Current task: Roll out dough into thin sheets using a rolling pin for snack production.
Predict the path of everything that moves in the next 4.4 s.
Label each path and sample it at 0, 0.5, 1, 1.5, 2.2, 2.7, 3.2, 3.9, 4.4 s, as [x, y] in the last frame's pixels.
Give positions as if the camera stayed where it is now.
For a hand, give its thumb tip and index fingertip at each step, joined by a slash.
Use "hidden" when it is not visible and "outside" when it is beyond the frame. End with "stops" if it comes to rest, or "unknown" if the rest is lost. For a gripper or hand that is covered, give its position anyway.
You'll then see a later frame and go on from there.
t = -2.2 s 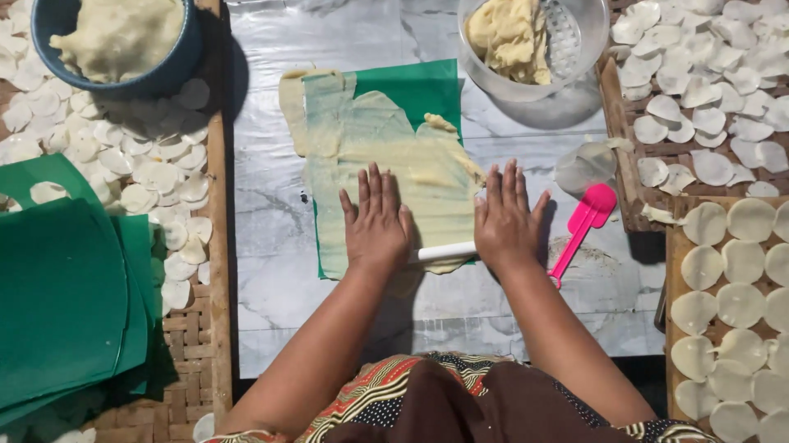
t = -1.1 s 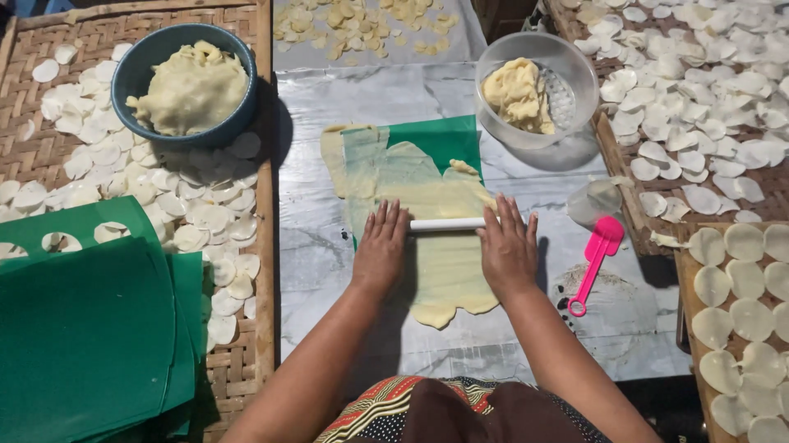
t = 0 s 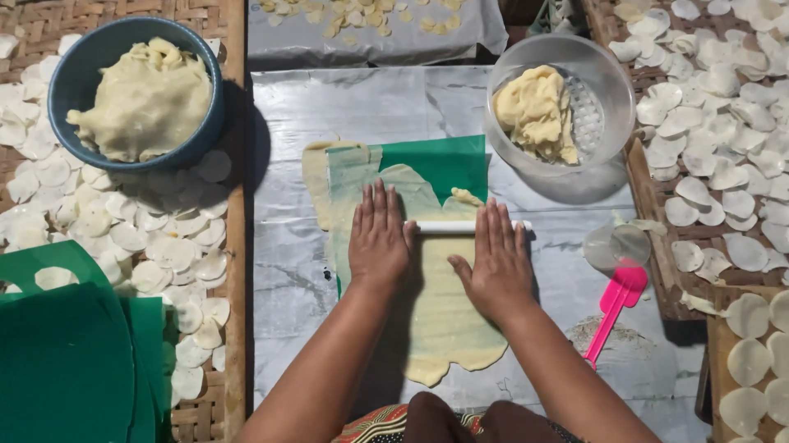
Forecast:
white rolling pin: [446, 226] [439, 205] [437, 183] [432, 176] [427, 157] [413, 242] [414, 255] stops
left hand: [415, 222]/[392, 190] [411, 187]/[391, 149] [407, 152]/[389, 123] [429, 178]/[414, 145] [398, 159]/[407, 153] [402, 248]/[397, 229] [366, 212]/[361, 167] [305, 162]/[313, 118] [280, 187]/[283, 166]
right hand: [448, 259]/[480, 210] [449, 232]/[472, 187] [433, 193]/[457, 150] [457, 237]/[477, 195] [543, 273]/[540, 259] [571, 196]/[567, 187] [409, 270]/[388, 214] [459, 307]/[446, 303] [465, 302]/[450, 292]

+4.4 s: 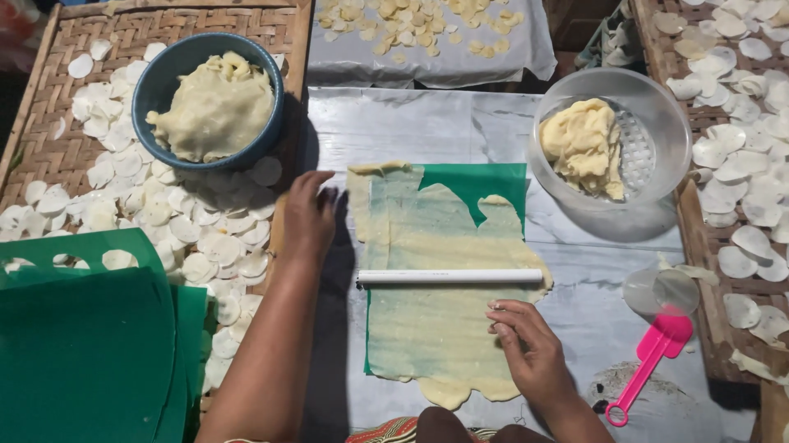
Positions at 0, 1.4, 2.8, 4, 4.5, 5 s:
white rolling pin: [450, 276] [450, 276] [450, 271] [461, 216] [457, 204] [454, 181]
torn strip of dough: [359, 201] [347, 231] [472, 214] stops
left hand: [327, 193]/[332, 173] [333, 238]/[330, 222] [430, 232]/[414, 209] [432, 197]/[416, 165] [425, 172]/[404, 143] [421, 147]/[404, 121]
right hand: [501, 330]/[486, 318] [510, 329]/[495, 316] [484, 278]/[486, 270] [475, 233]/[504, 189] [472, 212]/[496, 172] [467, 183]/[496, 148]

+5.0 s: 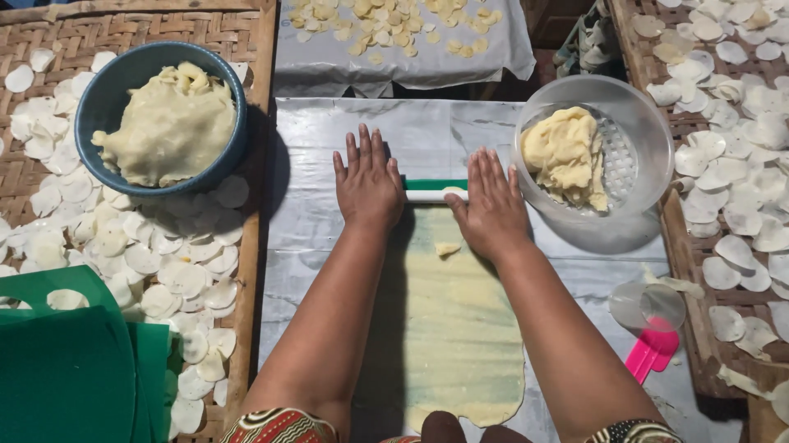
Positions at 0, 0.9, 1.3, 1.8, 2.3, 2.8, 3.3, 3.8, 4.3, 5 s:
white rolling pin: [432, 196] [429, 170] [428, 224] [429, 260] [429, 239] [421, 217] [415, 196] [408, 175] [386, 157] [432, 307]
left hand: [395, 162]/[377, 134] [379, 116]/[349, 102] [392, 212]/[379, 172] [391, 242]/[370, 211] [398, 255]/[377, 220] [383, 198]/[362, 168] [391, 195]/[367, 168] [377, 144]/[357, 128] [375, 174]/[369, 167] [545, 267]/[571, 208]
right hand: [444, 198]/[472, 160] [460, 181]/[463, 163] [483, 232]/[466, 216] [446, 248]/[460, 203] [454, 237]/[469, 194] [428, 184]/[448, 146] [426, 178]/[449, 141] [446, 153]/[444, 139] [580, 195]/[603, 182] [573, 188]/[593, 181]

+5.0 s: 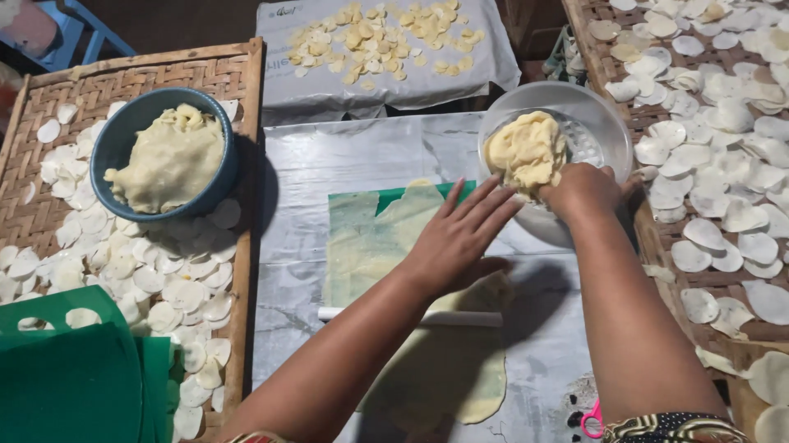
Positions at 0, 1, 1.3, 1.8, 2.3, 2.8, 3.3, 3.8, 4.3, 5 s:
white rolling pin: [411, 316] [411, 316] [411, 316] [404, 317] [417, 337] [418, 243] [400, 216] [402, 212] [400, 188] [405, 221]
small lump of dough: [550, 182] [464, 244] [422, 248] [420, 233] [372, 199] [374, 206] stops
left hand: [505, 267]/[516, 208] [437, 190]/[457, 163] [428, 262]/[420, 232] [434, 250]/[415, 225] [370, 213]/[373, 195] [339, 189]/[323, 153] [354, 204]/[344, 179] [354, 196]/[342, 172] [347, 141]/[328, 125] [372, 206]/[364, 178]
right hand: [537, 190]/[558, 182] [487, 304]/[492, 241] [455, 223]/[435, 196] [422, 325]/[427, 305] [427, 348]/[412, 331] [425, 259]/[416, 241] [391, 230]/[403, 192] [391, 226]/[411, 187] [423, 197]/[423, 183] [405, 236]/[426, 204]

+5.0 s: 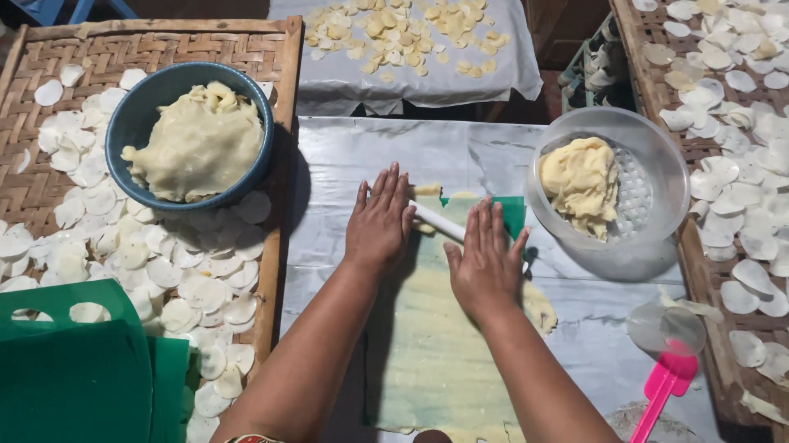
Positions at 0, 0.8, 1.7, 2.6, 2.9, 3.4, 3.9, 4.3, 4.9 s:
white rolling pin: [444, 225] [464, 206] [421, 228] [414, 262] [420, 281] [430, 311] [425, 373] [479, 332] [510, 276]
left hand: [416, 208]/[407, 177] [445, 144]/[428, 117] [384, 199]/[371, 162] [375, 238]/[360, 201] [377, 285]/[363, 248] [404, 288]/[386, 250] [400, 380]/[399, 356] [454, 325]/[460, 313] [503, 236]/[485, 198]
right hand: [449, 243]/[472, 211] [471, 229]/[478, 204] [440, 220]/[465, 188] [440, 249]/[463, 211] [444, 294]/[464, 254] [447, 314]/[458, 270] [557, 347]/[572, 331] [544, 362]/[539, 340] [540, 275]/[578, 251]

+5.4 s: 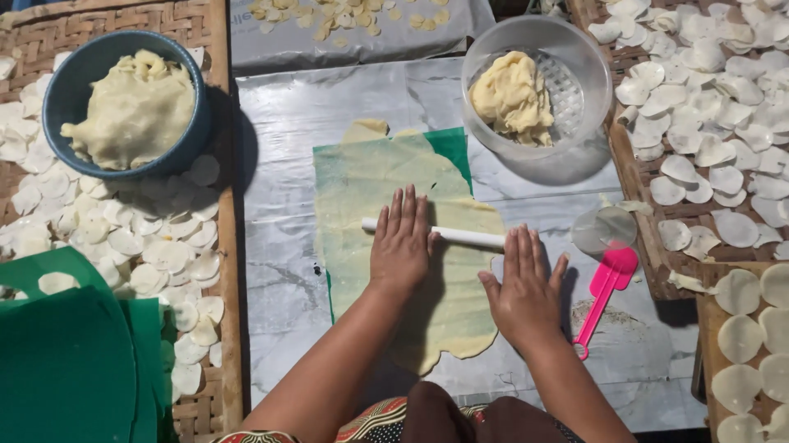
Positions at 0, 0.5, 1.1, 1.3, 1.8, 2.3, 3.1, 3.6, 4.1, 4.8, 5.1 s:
white rolling pin: [449, 234] [431, 282] [418, 282] stops
small scrap of dough: [417, 361] [417, 361] [415, 362] [414, 362] [412, 363] [416, 362] [425, 370] [478, 255] [489, 169] [472, 171] [465, 172]
left hand: [437, 234]/[424, 198] [392, 283]/[389, 266] [404, 339]/[416, 314] [395, 359]/[407, 339] [400, 357]/[405, 341] [400, 360]/[409, 349] [419, 385]/[420, 374] [405, 317]/[404, 302] [488, 211]/[482, 168] [481, 184]/[477, 143] [406, 208]/[407, 182]
right hand: [483, 273]/[512, 233] [484, 304]/[476, 279] [416, 380]/[418, 358] [412, 381]/[410, 364] [409, 377]/[418, 361] [420, 369]/[427, 361] [433, 377]/[431, 367] [486, 272]/[480, 254] [484, 182]/[491, 174] [561, 135]/[577, 135] [540, 150]/[558, 163]

